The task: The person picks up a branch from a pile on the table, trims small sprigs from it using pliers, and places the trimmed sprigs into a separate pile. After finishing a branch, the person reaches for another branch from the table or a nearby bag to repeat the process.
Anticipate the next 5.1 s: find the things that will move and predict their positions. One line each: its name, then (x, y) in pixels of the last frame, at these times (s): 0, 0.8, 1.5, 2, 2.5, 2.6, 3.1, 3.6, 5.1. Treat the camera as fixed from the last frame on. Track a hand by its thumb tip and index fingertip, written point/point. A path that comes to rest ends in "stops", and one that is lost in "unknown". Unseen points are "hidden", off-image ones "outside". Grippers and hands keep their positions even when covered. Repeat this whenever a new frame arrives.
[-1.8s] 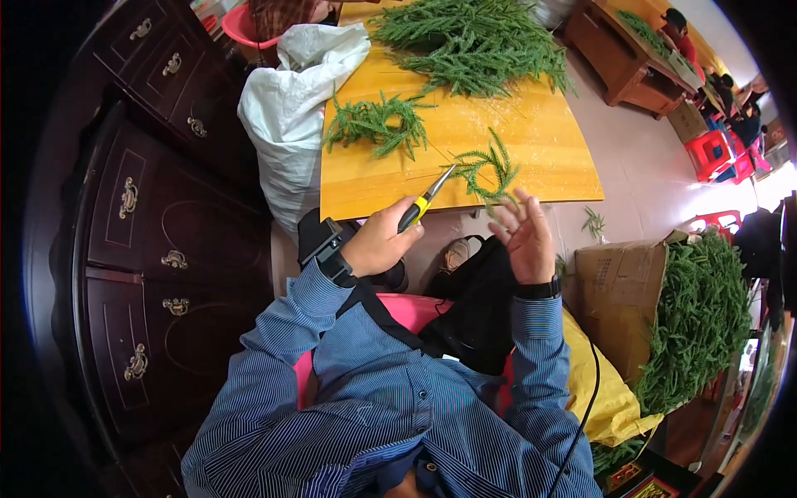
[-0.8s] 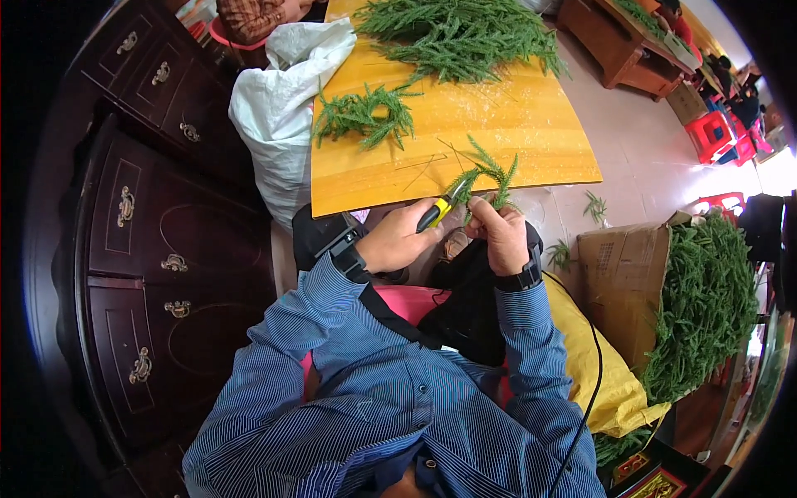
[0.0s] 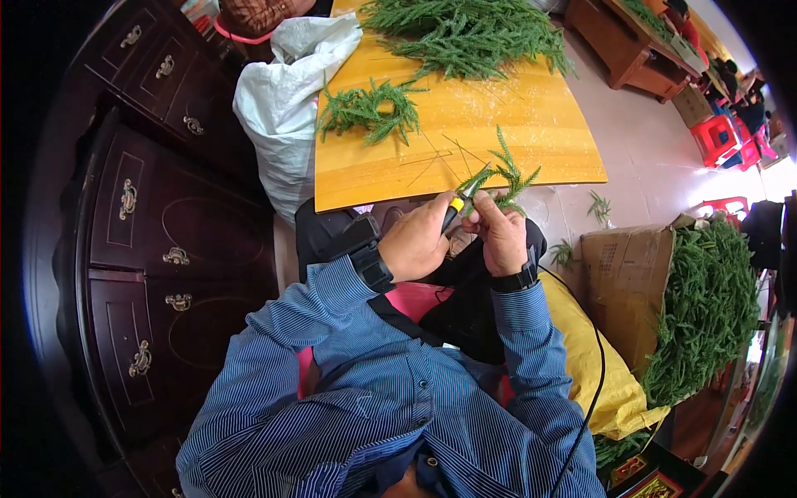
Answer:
yellow and black pliers: (460, 200) (471, 202) (481, 200) (478, 190) (480, 185) (479, 186) (473, 181) (476, 196) (477, 117)
small green sprig wreath: (502, 183) (503, 185) (509, 180) (507, 174) (515, 171) (524, 170) (538, 171) (540, 171) (547, 176)
left hand: (445, 234)/(454, 194) (460, 231)/(463, 192) (473, 224)/(471, 202) (473, 216)/(468, 198) (475, 208)/(478, 196) (474, 210)/(477, 202) (471, 202)/(479, 195) (470, 225)/(474, 219) (487, 139)/(476, 118)
right hand: (482, 194)/(474, 201) (488, 194)/(483, 200) (494, 191)/(488, 198) (494, 183)/(488, 193) (506, 176)/(500, 181) (514, 174)/(509, 176) (531, 174)/(524, 172) (532, 172)/(525, 170) (551, 177)/(547, 174)

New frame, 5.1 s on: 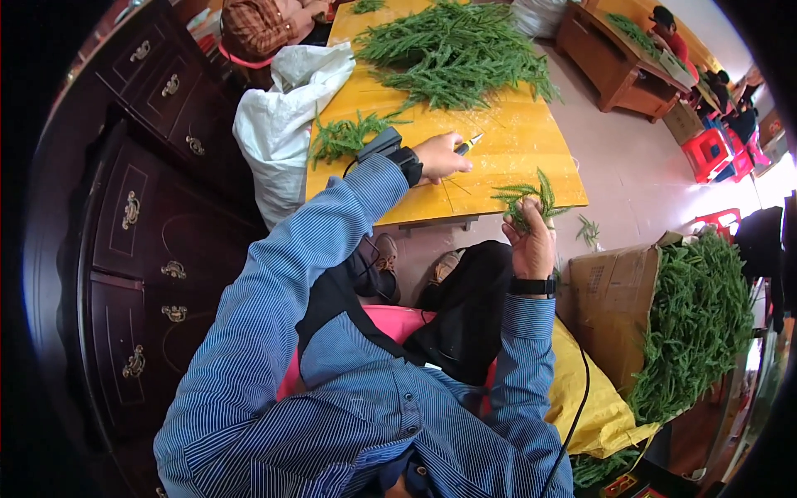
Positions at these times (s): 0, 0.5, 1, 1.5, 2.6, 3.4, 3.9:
yellow and black pliers: (463, 147) (431, 125) (399, 105) (368, 87) stops
small green sprig wreath: (528, 203) (530, 207) (527, 210) (523, 208) (514, 207) (496, 209) (476, 218)
bunch of green sprig wreaths: (352, 136) (352, 136) (352, 136) (352, 136) (388, 139) (385, 104) (459, 161)
left hand: (470, 168)/(462, 148) (368, 56)/(364, 62) (359, 80)/(344, 72) (360, 79)/(345, 63) (393, 143)/(387, 117) (377, 74)/(389, 74) (451, 126)/(469, 130)
right hand: (532, 203)/(528, 201) (534, 207)/(531, 206) (529, 212)/(528, 208) (530, 212)/(524, 210) (523, 207)/(515, 207) (507, 211)/(497, 208) (494, 214)/(482, 203)

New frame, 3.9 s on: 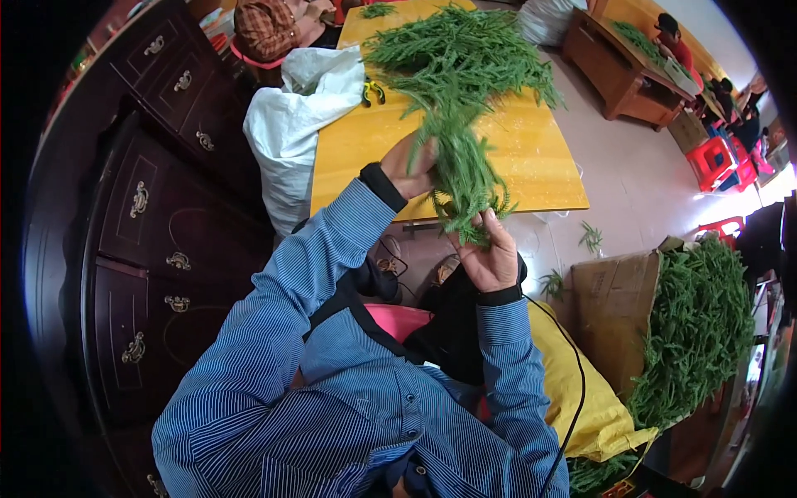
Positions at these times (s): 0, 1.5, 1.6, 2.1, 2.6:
small green sprig wreath: (476, 217) hidden hidden (495, 212) hidden
bunch of green sprig wreaths: (458, 159) (481, 198) (479, 194) (429, 143) (485, 205)
left hand: (451, 127)/(469, 131) (478, 166)/(491, 163) (478, 170)/(478, 164) (436, 147)/(466, 150) (479, 210)/(486, 177)
right hand: (494, 213)/(481, 203) (490, 215)/(492, 194) (495, 215)/(491, 194) (492, 219)/(500, 195) (481, 221)/(492, 192)

